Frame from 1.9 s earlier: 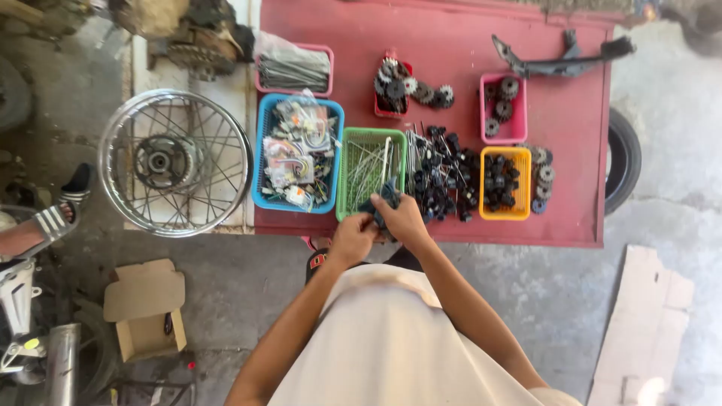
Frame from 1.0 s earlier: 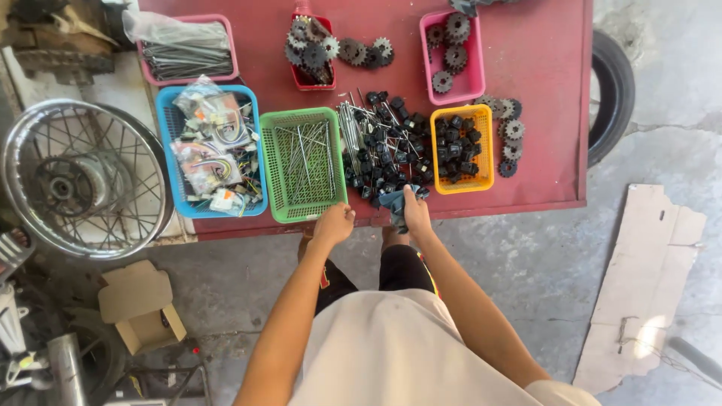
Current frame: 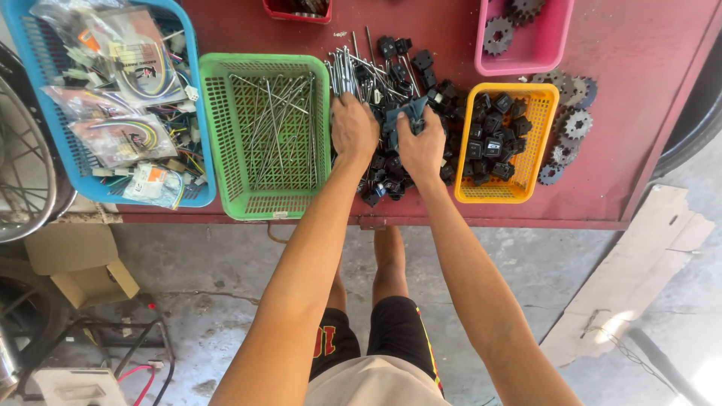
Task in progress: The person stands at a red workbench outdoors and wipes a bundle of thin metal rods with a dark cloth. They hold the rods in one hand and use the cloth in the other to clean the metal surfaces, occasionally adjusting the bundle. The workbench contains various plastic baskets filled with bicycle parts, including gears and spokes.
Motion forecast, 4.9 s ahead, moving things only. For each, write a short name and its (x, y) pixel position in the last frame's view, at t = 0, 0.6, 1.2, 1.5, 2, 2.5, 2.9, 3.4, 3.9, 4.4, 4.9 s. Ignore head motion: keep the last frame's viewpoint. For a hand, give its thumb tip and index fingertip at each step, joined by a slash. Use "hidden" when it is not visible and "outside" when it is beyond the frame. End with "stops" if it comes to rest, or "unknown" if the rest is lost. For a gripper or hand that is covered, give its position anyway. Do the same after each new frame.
dark blue cloth: (404, 118) (407, 121) (415, 140) (417, 146) (405, 100) (406, 137) (460, 207) (443, 240) (316, 298) (503, 396) outside
bundle of metal spokes: (344, 90) (355, 93) (373, 100) (371, 95) hidden hidden hidden hidden hidden hidden hidden
left hand: (364, 105)/(351, 101) (368, 106)/(351, 100) (355, 99)/(351, 91) (346, 83)/(343, 74) (352, 50)/(352, 45) (363, 29)/(377, 28) outside outside outside (134, 4)/(246, 43) (343, 323)/(376, 284)
right hand: (403, 113)/(405, 120) (407, 113)/(406, 124) (417, 134)/(414, 144) (413, 146)/(412, 151) (400, 117)/(402, 100) (397, 135)/(395, 131) (429, 225)/(437, 199) (400, 254)/(400, 231) (280, 303)/(273, 256) (472, 375)/(464, 347) outside

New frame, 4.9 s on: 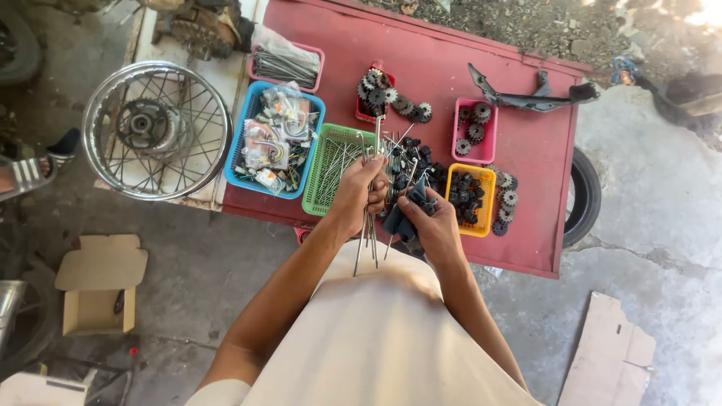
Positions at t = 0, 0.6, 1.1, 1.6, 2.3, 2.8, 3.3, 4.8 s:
dark blue cloth: (408, 214) (372, 215) (424, 170) (404, 203) (399, 200) (407, 196) (421, 176) (411, 199)
bundle of metal spokes: (371, 197) (359, 203) (374, 185) (392, 138) (367, 136) (378, 178) (385, 166) (373, 186)
single metal spoke: hidden hidden hidden hidden hidden hidden (427, 157) (436, 196)
left hand: (378, 154)/(385, 159) (369, 176)/(374, 179) (392, 157)/(402, 159) (423, 143)/(406, 168) (373, 158)/(386, 167) (377, 194)/(384, 210) (394, 187)/(403, 190) (379, 222)/(375, 219)
right hand: (391, 200)/(395, 195) (360, 216)/(363, 209) (424, 152)/(414, 142) (409, 154)/(397, 175) (412, 179)/(407, 175) (399, 176)/(400, 175) (457, 156)/(434, 141) (422, 174)/(413, 187)

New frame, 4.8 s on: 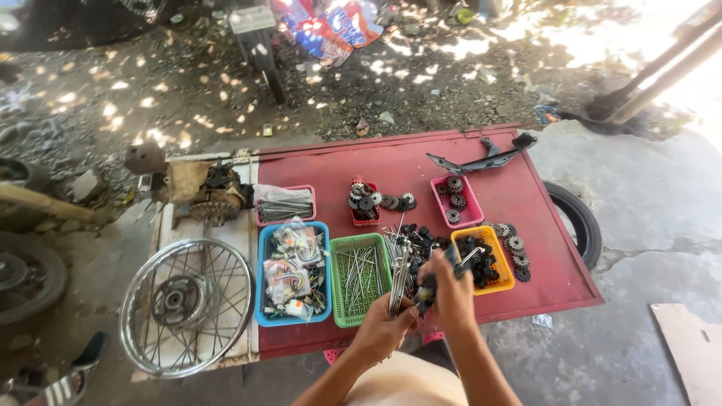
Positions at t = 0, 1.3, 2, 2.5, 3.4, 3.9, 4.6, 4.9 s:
dark blue cloth: (434, 282) (436, 271) (407, 278) (415, 281) (411, 261) (393, 287) (400, 277) (401, 289)
bundle of metal spokes: (398, 284) (407, 284) (381, 287) (356, 284) (384, 297) (367, 287) (359, 293) (377, 276)
single metal spoke: (453, 271) (446, 253) (418, 262) (378, 269) (399, 279) (385, 263) (396, 279) (412, 249)
left hand: (417, 313)/(412, 312) (434, 309)/(433, 310) (402, 314)/(404, 311) (360, 300)/(364, 301) (393, 295)/(410, 319) (391, 292)/(393, 301) (386, 319)/(382, 313) (400, 297)/(402, 301)
right hand: (434, 257)/(431, 271) (424, 259)/(426, 268) (391, 267)/(396, 278) (402, 279)/(416, 291) (395, 264)/(404, 272) (385, 289)/(380, 284) (390, 264)/(385, 273) (396, 262)/(394, 277)

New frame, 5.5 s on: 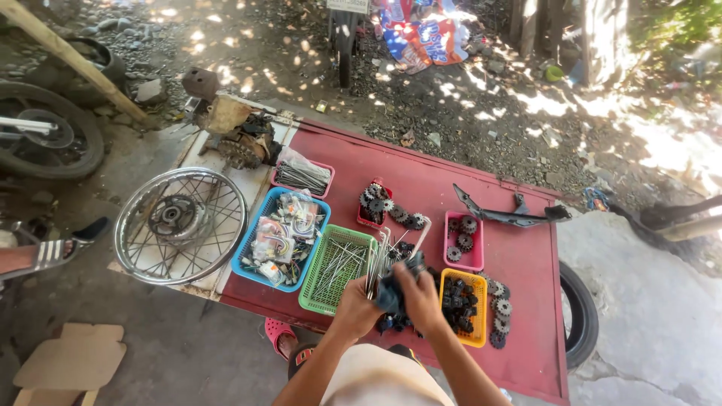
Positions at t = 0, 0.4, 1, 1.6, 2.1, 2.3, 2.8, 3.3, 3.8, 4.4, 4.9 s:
dark blue cloth: (396, 288) (398, 283) (371, 289) (378, 277) (383, 287) (405, 269) (360, 280) (348, 277) (392, 263) (396, 261) (352, 274)
bundle of metal spokes: (376, 268) (375, 279) (354, 270) (358, 260) (362, 266) (367, 277) (344, 261) (332, 260) (357, 278) (361, 290) (339, 258)
single metal spoke: (414, 250) (406, 258) (395, 271) (404, 256) (404, 253) (405, 269) (388, 254) (379, 252) (394, 270) (392, 277) (381, 252)
left hand: (396, 301)/(396, 295) (389, 314)/(391, 308) (352, 309)/(361, 301) (365, 296)/(367, 291) (383, 298)/(383, 293) (385, 306)/(385, 305) (352, 300)/(359, 287) (347, 301)/(350, 290) (380, 311)/(377, 307) (381, 314)/(383, 315) (347, 299)/(347, 296)
right hand: (397, 267)/(390, 280) (398, 270)/(396, 275) (382, 275)/(377, 281) (390, 260)/(386, 269) (387, 274)/(379, 286) (414, 250)/(403, 258) (367, 266)/(359, 273) (363, 256)/(355, 273) (397, 243)/(392, 265) (402, 241)/(401, 261) (362, 256)/(354, 269)

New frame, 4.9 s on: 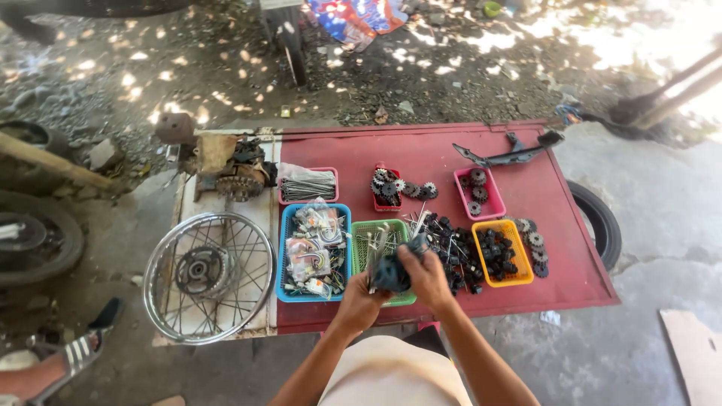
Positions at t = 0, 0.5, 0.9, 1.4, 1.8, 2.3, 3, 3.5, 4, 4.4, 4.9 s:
dark blue cloth: (394, 267) (405, 274) (444, 222) (420, 256) (408, 278) (400, 321) (415, 255) (427, 263) (412, 264) (432, 252) (433, 261)
bundle of metal spokes: (376, 257) (387, 248) (408, 258) (397, 275) (369, 265) (361, 295) (400, 273) (407, 269) (387, 276) (374, 288) (399, 264)
single metal spoke: (413, 237) (431, 242) (438, 242) (423, 236) (389, 238) (393, 291) hidden hidden hidden hidden hidden
single metal spoke: hidden hidden hidden hidden hidden hidden hidden hidden hidden (408, 267) (427, 227)
left hand: (397, 292)/(398, 289) (406, 283)/(405, 280) (422, 282)/(428, 280) (424, 290)/(424, 288) (388, 282)/(393, 280) (364, 299)/(375, 307) (407, 273)/(416, 290) (417, 278)/(429, 297) (393, 284)/(396, 311) (383, 297)/(393, 320) (430, 282)/(427, 290)
right hand: (397, 247)/(393, 262) (414, 258)/(405, 273) (451, 205)/(449, 224) (420, 236)/(418, 246) (398, 269)/(392, 260) (388, 305)/(396, 313) (420, 245)/(416, 243) (425, 255)/(416, 258) (395, 264)/(400, 268) (420, 244)/(421, 248) (424, 254)/(422, 260)

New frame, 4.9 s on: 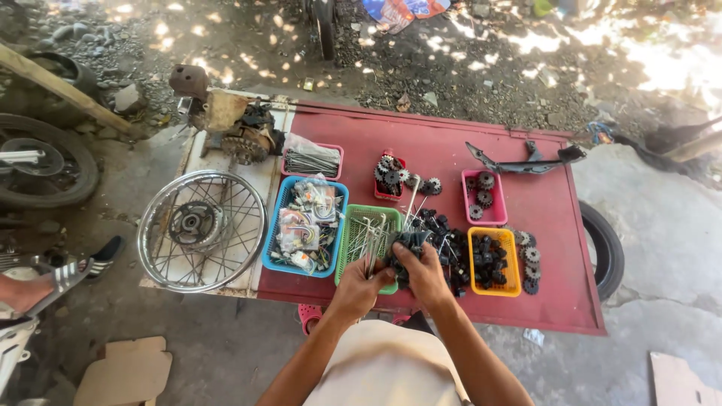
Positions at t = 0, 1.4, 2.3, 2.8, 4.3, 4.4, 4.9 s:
dark blue cloth: (406, 253) (380, 263) (411, 269) (407, 271) (434, 240) (424, 244) (435, 239)
bundle of metal spokes: (372, 248) (342, 240) (370, 255) (348, 262) (354, 258) (353, 259) (352, 263)
single metal spoke: (407, 219) (399, 231) (420, 225) (424, 230) (416, 242) (418, 241) (406, 256)
left hand: (398, 272)/(392, 278) (360, 279)/(348, 273) (396, 282)/(387, 275) (360, 273)/(366, 277) (380, 280)/(379, 276) (384, 284)/(381, 276) (369, 292)/(371, 292)
right hand: (398, 245)/(396, 250) (377, 252)/(375, 252) (401, 263)/(396, 265) (401, 263)/(395, 262) (441, 224)/(431, 221) (424, 234)/(412, 239) (441, 224)/(430, 223)

